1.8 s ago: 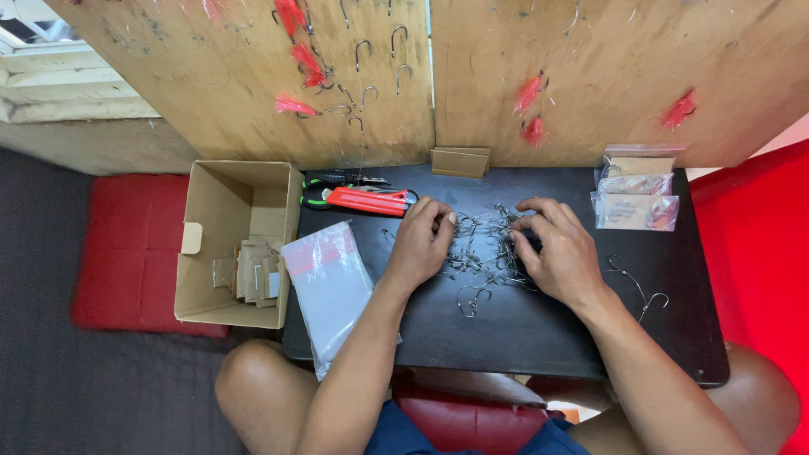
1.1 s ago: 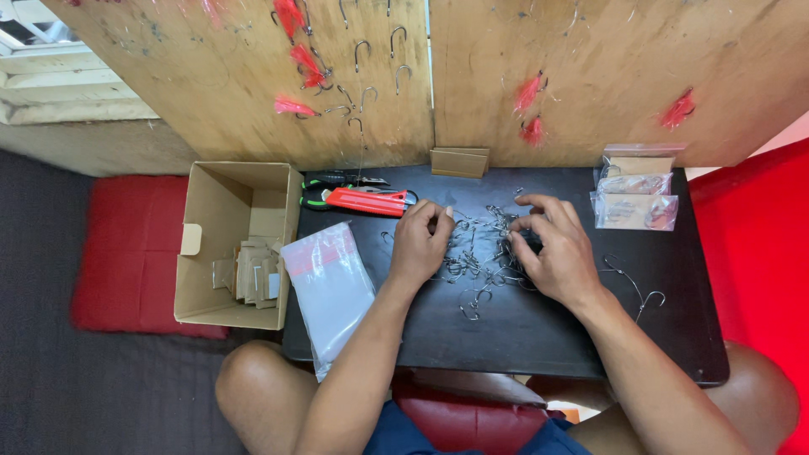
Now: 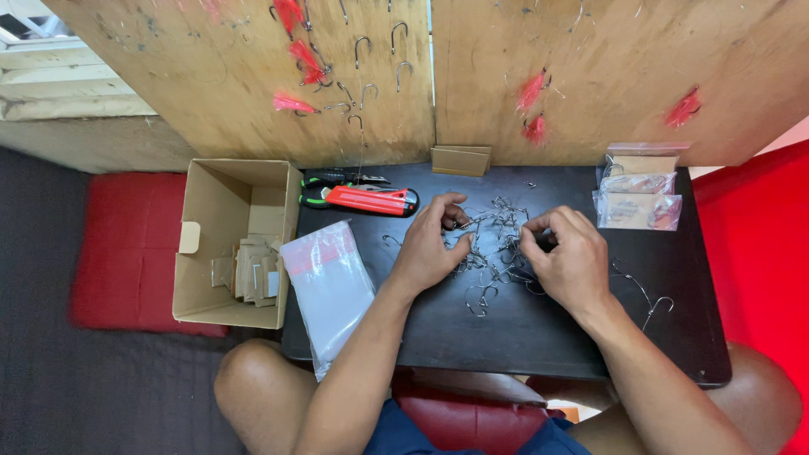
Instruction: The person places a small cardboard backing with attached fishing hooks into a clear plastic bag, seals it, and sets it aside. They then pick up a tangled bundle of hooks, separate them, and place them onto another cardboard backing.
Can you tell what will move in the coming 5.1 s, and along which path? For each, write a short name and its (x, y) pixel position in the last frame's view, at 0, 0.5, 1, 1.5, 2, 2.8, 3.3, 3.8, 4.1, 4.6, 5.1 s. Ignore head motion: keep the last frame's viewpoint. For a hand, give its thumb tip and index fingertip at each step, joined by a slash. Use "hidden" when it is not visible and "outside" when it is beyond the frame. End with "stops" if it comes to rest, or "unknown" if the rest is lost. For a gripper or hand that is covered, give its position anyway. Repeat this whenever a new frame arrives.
left hand: (470, 240)/(464, 200) (480, 242)/(472, 188) (462, 227)/(457, 187) (472, 231)/(458, 200) (473, 234)/(463, 180) (477, 243)/(461, 178) (476, 246)/(459, 175) (473, 249)/(465, 176) (473, 249)/(468, 176) (462, 253)/(471, 179) (463, 253)/(476, 178)
right hand: (525, 230)/(531, 231) (522, 228)/(528, 232) (527, 227)/(532, 231) (522, 227)/(524, 232) (505, 232)/(510, 234) (503, 229)/(507, 229) (503, 229)/(507, 228) (504, 228)/(506, 228) (504, 228)/(506, 225) (506, 227)/(508, 226) (514, 228)/(515, 229)

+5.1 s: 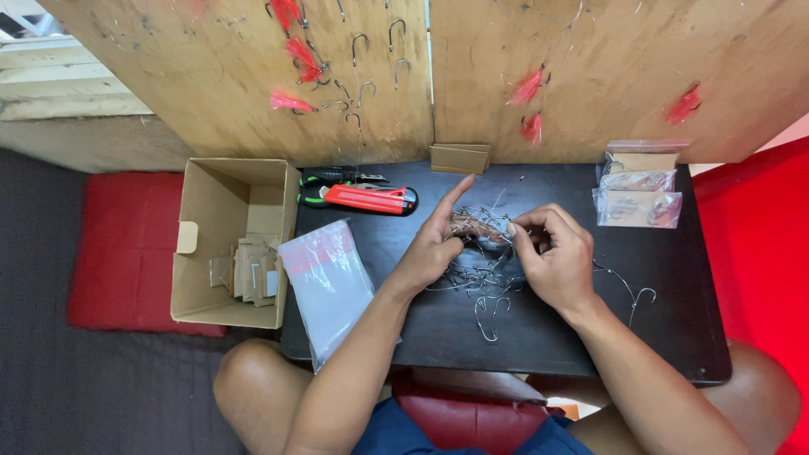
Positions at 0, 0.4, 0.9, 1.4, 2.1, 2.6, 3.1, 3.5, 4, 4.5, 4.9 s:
tangled bundle of fishing hooks: (482, 249) (480, 251) (479, 252) (481, 251) (472, 248) (469, 249) (461, 242) stops
fishing line rig with hooks: hidden hidden hidden hidden (500, 221) (502, 210) (505, 210) (498, 216) (483, 255) (479, 279) (477, 271)
left hand: (462, 250)/(474, 174) (483, 236)/(470, 179) (486, 240)/(468, 179) (484, 245)/(472, 178) (472, 234)/(456, 176) (460, 225)/(445, 175) (472, 220)/(451, 183) (473, 219)/(471, 214) (440, 255)/(453, 259) (470, 281)/(473, 276) (438, 271)/(441, 273)
right hand: (513, 225)/(514, 225) (499, 233)/(505, 236) (501, 231)/(503, 233) (505, 226)/(506, 228) (524, 229)/(529, 234) (539, 221)/(544, 227) (535, 214)/(536, 213) (531, 220)/(532, 217) (512, 254)/(514, 255) (486, 278)/(486, 277) (514, 275)/(510, 245)

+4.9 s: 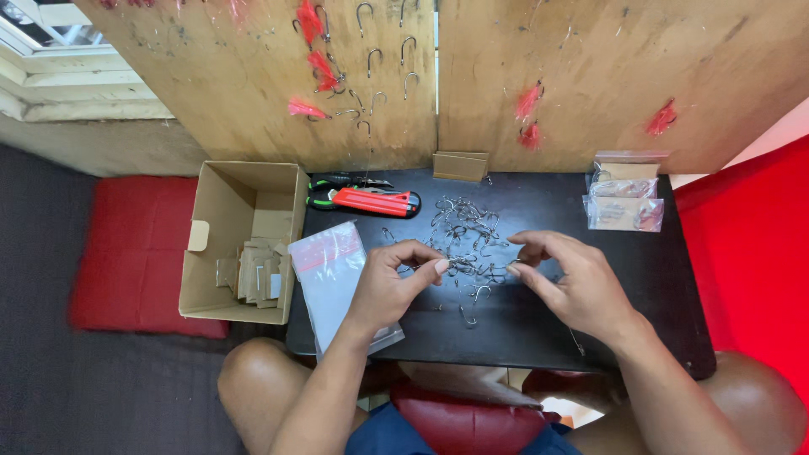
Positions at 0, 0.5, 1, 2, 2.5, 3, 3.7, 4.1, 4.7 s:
fishing line rig with hooks: (482, 264) (472, 271) (489, 260) (491, 270) (501, 274) (507, 276) (509, 279) (509, 291) (507, 278)
left hand: (445, 263)/(448, 265) (439, 263)/(441, 266) (454, 261)/(456, 266) (455, 271)/(453, 270) (459, 279)/(459, 280) (461, 283)/(466, 278) (464, 282)/(471, 286) (468, 299)/(464, 310) (461, 274)/(451, 291)
right hand: (516, 269)/(512, 240) (506, 276)/(500, 275) (528, 256)/(522, 256) (534, 263)/(525, 258) (546, 264)/(543, 257) (557, 272)/(554, 268) (548, 272)/(532, 259) (545, 286)/(544, 282) (546, 270)/(543, 271)

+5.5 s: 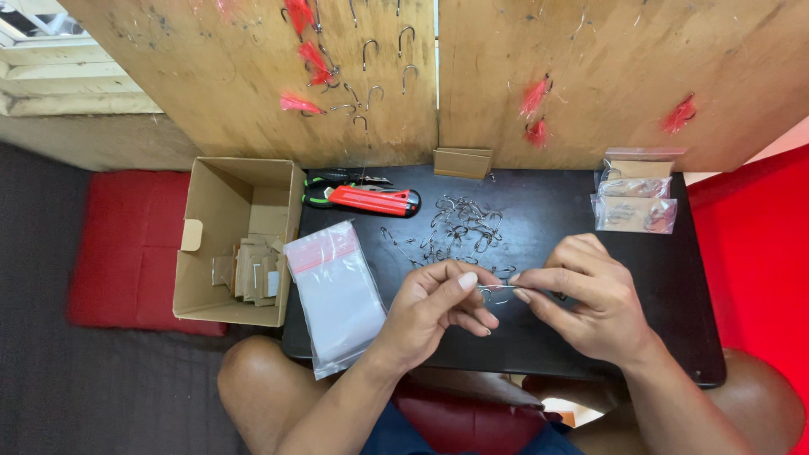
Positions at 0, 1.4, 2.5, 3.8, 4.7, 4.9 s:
fishing line rig with hooks: (498, 287) (476, 254) (502, 289) stops
left hand: (472, 276)/(474, 297) (427, 246)/(438, 257) (467, 299)/(466, 306) (481, 297)/(482, 296) (466, 287)/(471, 284) (470, 283)/(476, 286)
right hand: (516, 289)/(514, 284) (532, 273)/(530, 212) (537, 280)/(536, 277) (508, 309)/(503, 266) (522, 277)/(521, 276) (528, 281)/(526, 282)

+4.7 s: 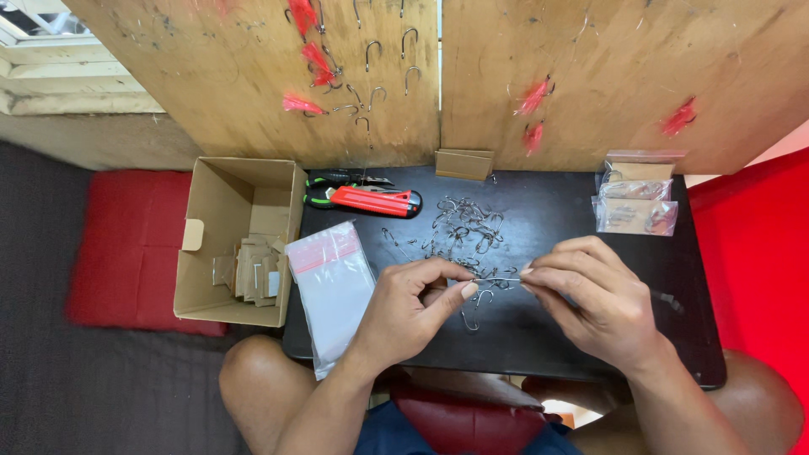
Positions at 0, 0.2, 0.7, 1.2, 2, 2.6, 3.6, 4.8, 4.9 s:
fishing line rig with hooks: (499, 281) (502, 286) (507, 288) (497, 304) (498, 284) (505, 281) (508, 296) (508, 307) (509, 305)
left hand: (468, 288)/(473, 285) (471, 284)/(477, 287) (478, 297)/(475, 304) (477, 304)/(472, 312) (463, 285)/(462, 288) (477, 283)/(478, 286) (469, 303)/(474, 300) (468, 316)/(468, 314) (469, 314)/(470, 312)
right hand: (524, 279)/(522, 277) (529, 283)/(527, 284) (530, 289)/(531, 283) (522, 307)/(516, 298) (526, 280)/(520, 277) (520, 299)/(513, 262) (543, 292)/(550, 287) (547, 303)/(550, 293) (547, 300)/(552, 290)

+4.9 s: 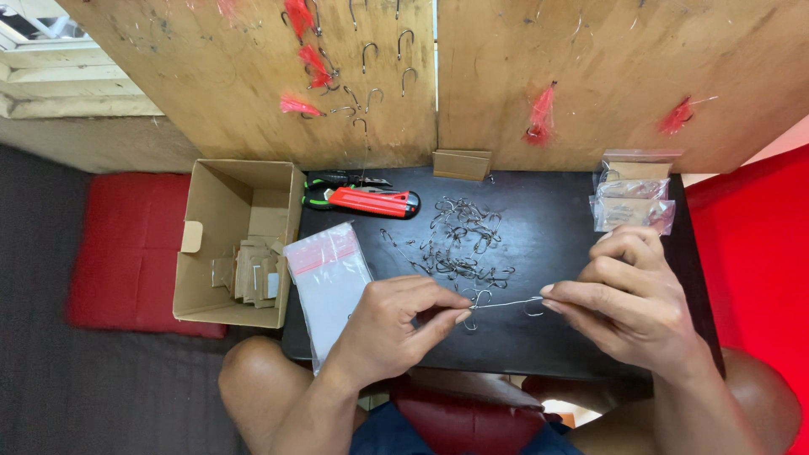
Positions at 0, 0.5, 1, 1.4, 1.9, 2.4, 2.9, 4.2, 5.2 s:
fishing line rig with hooks: (507, 303) (503, 284) (506, 280) (499, 291) (509, 300) (514, 304) (513, 308) (499, 300) (502, 295)
left hand: (467, 313)/(468, 311) (461, 289)/(456, 292) (462, 282)/(455, 290) (455, 307)/(472, 286) (487, 305)/(485, 308) (478, 308)/(473, 309) (486, 311)/(491, 305) (484, 298)/(482, 301) (478, 295)/(479, 296)
right hand: (544, 298)/(549, 288) (548, 276)/(544, 273) (555, 268)/(547, 265) (537, 286)/(531, 281) (518, 298)/(514, 271) (551, 288)/(548, 280) (546, 295)/(538, 286) (522, 305)/(515, 291) (526, 296)/(530, 287)

